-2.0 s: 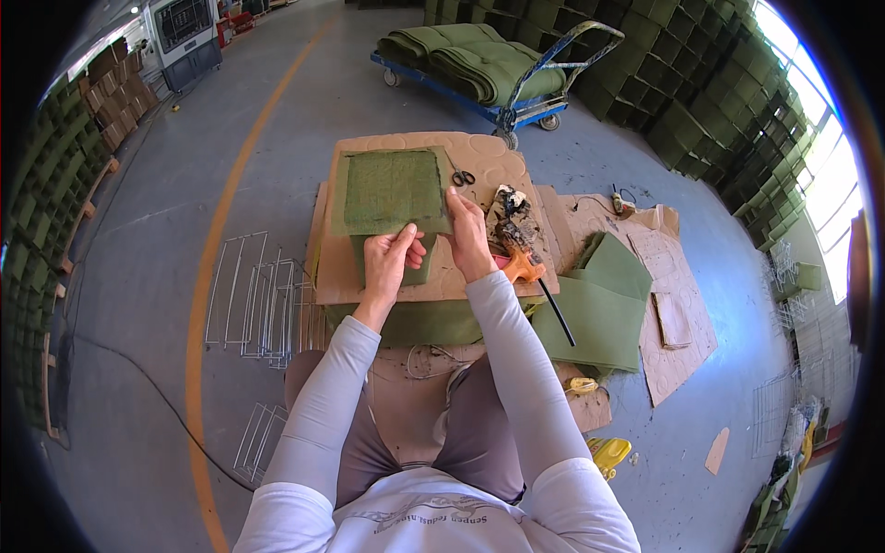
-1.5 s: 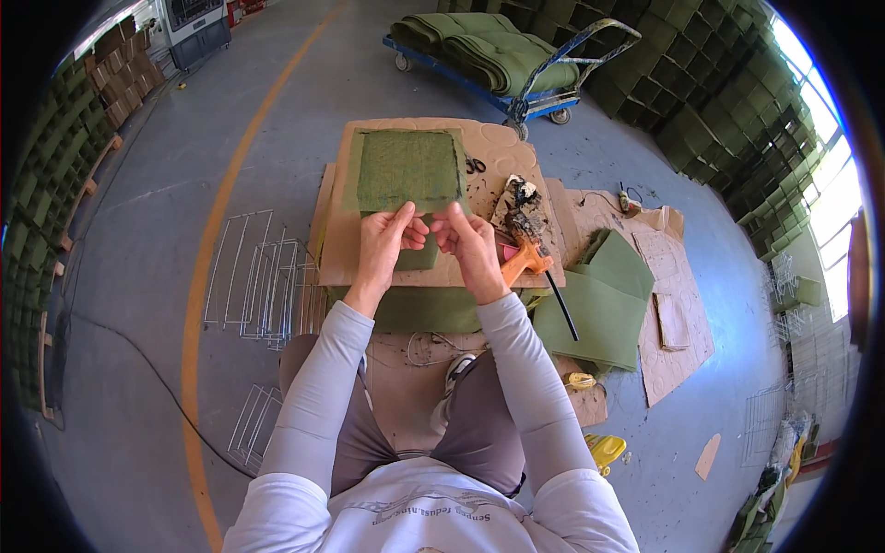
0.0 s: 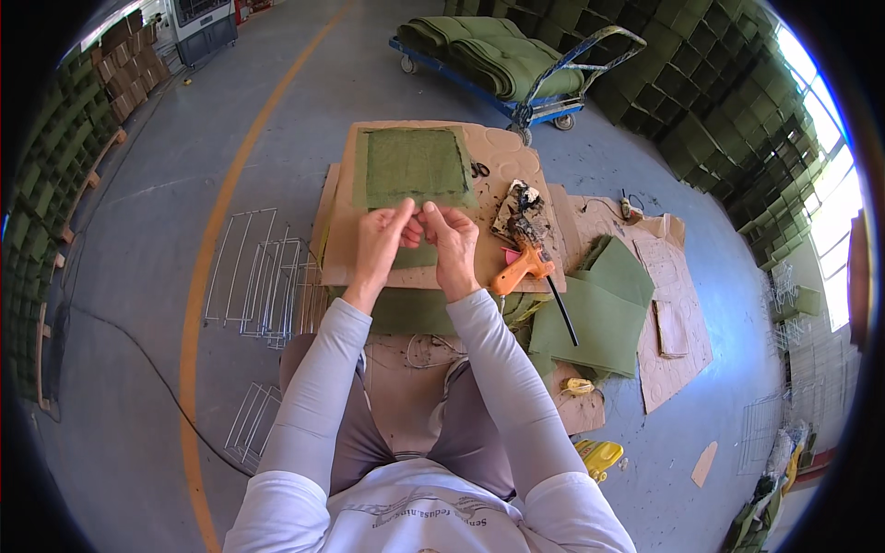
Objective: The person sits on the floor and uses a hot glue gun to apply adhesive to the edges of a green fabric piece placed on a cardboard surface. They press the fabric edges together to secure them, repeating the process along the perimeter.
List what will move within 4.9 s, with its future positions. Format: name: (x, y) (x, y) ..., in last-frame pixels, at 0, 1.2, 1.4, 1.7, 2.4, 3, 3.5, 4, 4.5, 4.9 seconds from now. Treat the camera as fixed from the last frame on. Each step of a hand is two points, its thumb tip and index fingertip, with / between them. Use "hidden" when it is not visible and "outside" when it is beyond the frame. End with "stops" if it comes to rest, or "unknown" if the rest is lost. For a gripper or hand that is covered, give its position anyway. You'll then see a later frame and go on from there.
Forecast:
green fabric box: (413, 180) (410, 183) (409, 178) (411, 178) (429, 183) stops
left hand: (408, 201)/(420, 218) (380, 202)/(389, 218) (376, 205)/(385, 218) (386, 214)/(390, 228) (409, 263)/(407, 259) (425, 204)/(430, 224) (417, 200)/(417, 219) (419, 200)/(416, 217) (418, 209)/(417, 221) (418, 211)/(418, 223)
right hand: (427, 204)/(424, 215) (404, 202)/(402, 213) (398, 203)/(395, 214) (395, 205)/(390, 214) (447, 207)/(449, 214) (449, 198)/(439, 211) (464, 196)/(454, 206) (461, 194)/(453, 207) (454, 195)/(447, 209) (475, 187)/(468, 202)

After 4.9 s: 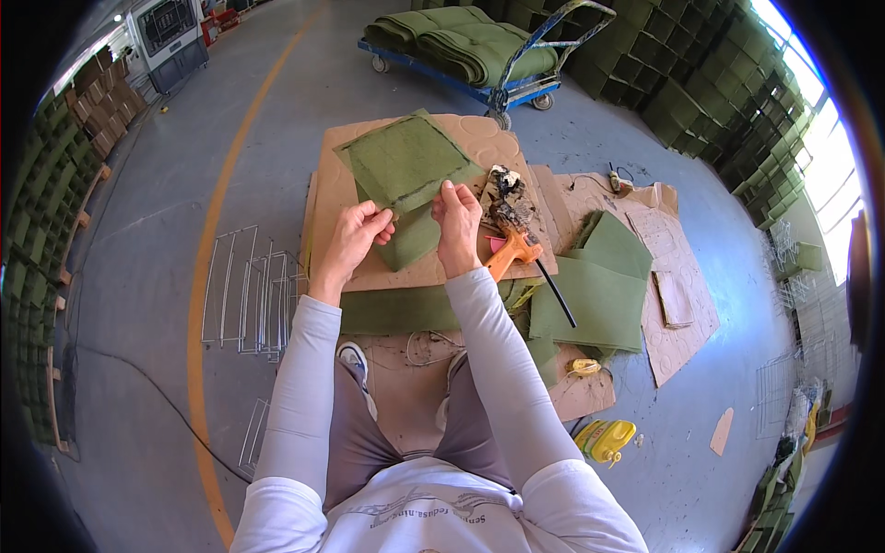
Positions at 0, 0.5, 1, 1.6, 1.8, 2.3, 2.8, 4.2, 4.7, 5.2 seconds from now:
green fabric box: (404, 177) (406, 175) (407, 177) (406, 176) (405, 175) (404, 178) (386, 201) (402, 197) stops
orange hot glue gun: (514, 242) (514, 242) (514, 242) (514, 242) (514, 242) (514, 242) (514, 242) (528, 230) (515, 178) (501, 171)
left hand: (391, 210)/(393, 221) (390, 210)/(396, 220) (390, 210)/(394, 221) (388, 213)/(392, 223) (389, 213)/(393, 224) (348, 127)/(348, 128) (344, 210)/(333, 202) (393, 218)/(401, 201) stops
right hand: (447, 178)/(441, 193) (445, 177)/(437, 192) (458, 174)/(451, 185) (470, 167)/(463, 181) (469, 167)/(460, 182) (460, 166)/(452, 178) (441, 160)/(432, 166) (511, 249)/(522, 248) (505, 202)/(510, 201) (495, 192)/(499, 197)

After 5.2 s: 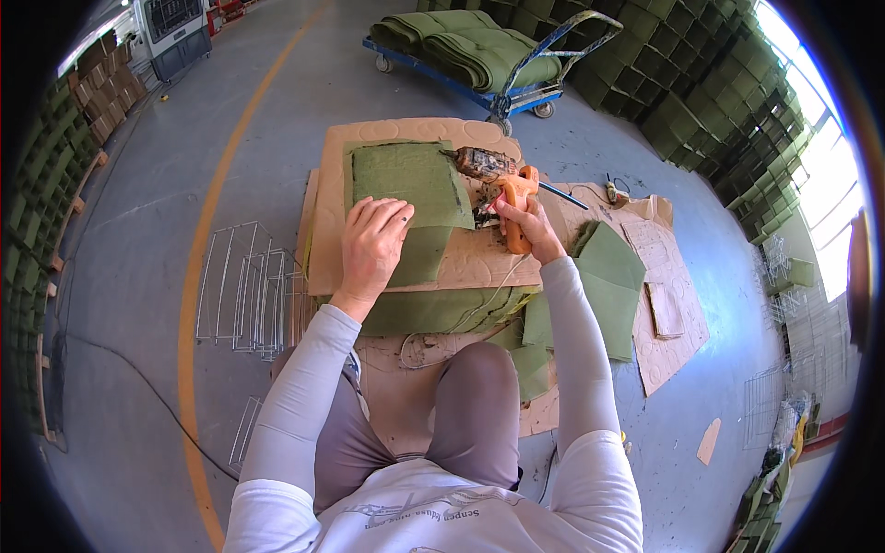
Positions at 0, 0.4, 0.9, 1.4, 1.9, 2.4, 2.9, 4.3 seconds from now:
orange hot glue gun: (506, 181) (514, 198) (531, 228) (549, 262) (472, 291) (452, 282) (446, 283) (453, 285)
left hand: (403, 226)/(410, 208) (401, 224)/(409, 208) (403, 219)/(409, 203) (375, 225)/(376, 201) (378, 216)/(380, 206) (367, 214)/(369, 209) (365, 214)/(367, 207) (373, 210)/(370, 207)
right hand: (499, 202)/(503, 206) (509, 224)/(511, 226) (523, 256)/(526, 250) (542, 283)/(532, 254) (461, 318)/(452, 293) (429, 314)/(428, 296) (418, 314)/(417, 298) (423, 310)/(424, 302)

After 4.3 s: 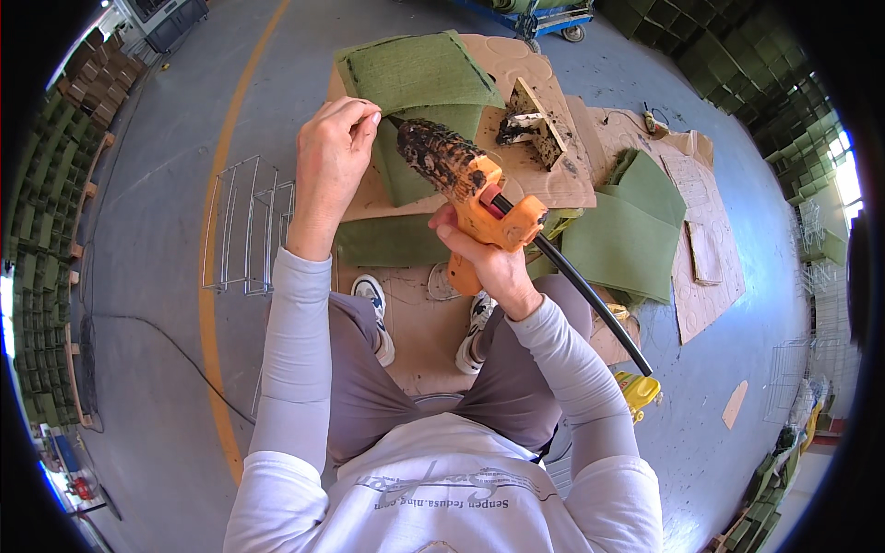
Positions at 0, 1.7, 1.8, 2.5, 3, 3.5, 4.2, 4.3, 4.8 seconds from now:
green fabric box: (418, 105) (417, 104) (418, 105) (417, 105) (419, 104) (421, 104) (416, 100) (390, 105) (408, 89)
orange hot glue gun: (476, 189) (495, 187) (495, 187) (515, 184) (502, 184) (510, 184) (551, 191) (543, 184) (528, 185)
left hand: (376, 115)/(372, 112) (391, 111)/(380, 113) (390, 110)/(379, 114) (395, 106)/(380, 108) (398, 104)/(384, 106) (404, 103)/(389, 109) (450, 110)/(446, 115) (449, 111)/(441, 116) (428, 116)/(424, 118)
right hand: (444, 230)/(444, 221) (458, 224)/(463, 211) (459, 224)/(464, 211) (479, 216)/(486, 201) (465, 223)/(471, 208) (472, 219)/(479, 204) (512, 206)/(521, 186) (510, 207)/(518, 185) (488, 208)/(500, 196)

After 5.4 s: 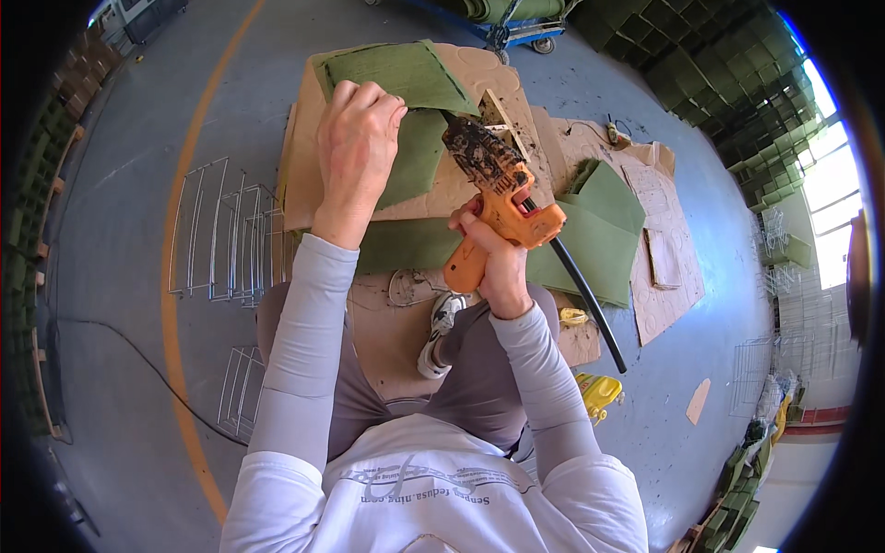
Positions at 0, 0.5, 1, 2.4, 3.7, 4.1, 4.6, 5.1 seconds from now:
green fabric box: (401, 108) (400, 117) (411, 141) (415, 154) (417, 148) (404, 116) (396, 114) (391, 106)
orange hot glue gun: (503, 194) (501, 198) (504, 197) (496, 202) (507, 202) (586, 194) (526, 180) (550, 185)
left hand: (402, 108)/(397, 103) (393, 104)/(397, 93) (417, 89)/(422, 86) (418, 90)/(422, 85) (418, 98)/(420, 88) (404, 116)/(414, 105) (396, 131)/(401, 118) (405, 134)/(406, 124)
right hand: (467, 219)/(475, 197) (470, 212)/(479, 193) (480, 208)/(493, 190) (475, 209)/(482, 193) (485, 210)/(488, 194) (584, 193)/(567, 182) (510, 178)/(502, 171) (543, 175)/(536, 170)

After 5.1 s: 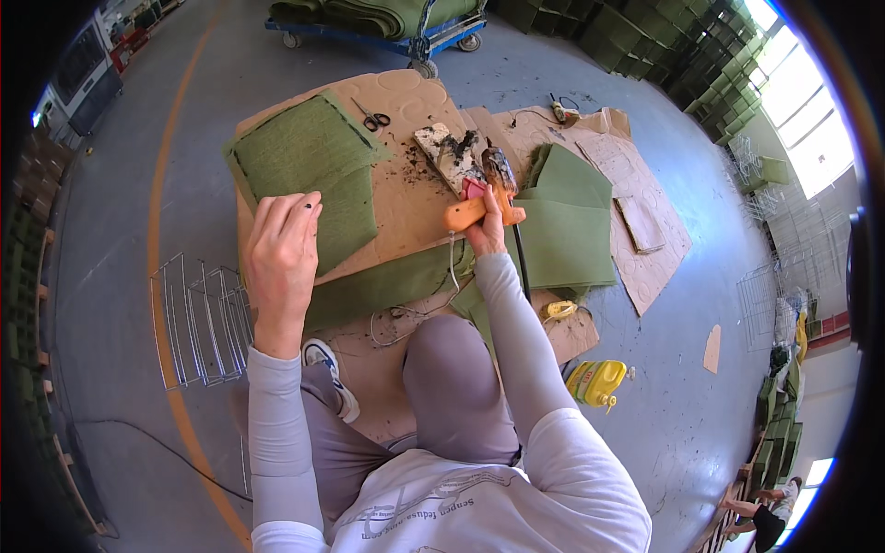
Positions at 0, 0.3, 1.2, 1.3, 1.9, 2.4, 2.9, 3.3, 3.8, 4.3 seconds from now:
green fabric box: (304, 174) (305, 175) (314, 190) (342, 178) (281, 185) (280, 189) (290, 185) stops
orange hot glue gun: (495, 196) (479, 195) (441, 187) (477, 191) (454, 187) stops
left hand: (316, 208)/(313, 199) (311, 212)/(310, 200) (245, 201)/(242, 188) (244, 180)/(240, 165) (228, 207)/(223, 193) (234, 216)/(225, 208) (227, 234)/(240, 226) (319, 213)/(339, 214) (304, 196)/(335, 205) (321, 192)/(343, 206)
right hand: (488, 185)/(480, 181) (471, 182)/(461, 181) (398, 184)/(405, 194) (423, 182)/(427, 180) (328, 186)/(320, 174) (330, 185)/(327, 182) (369, 163)/(358, 193) (401, 160)/(377, 198) (354, 173)/(346, 199) (348, 184)/(351, 198)

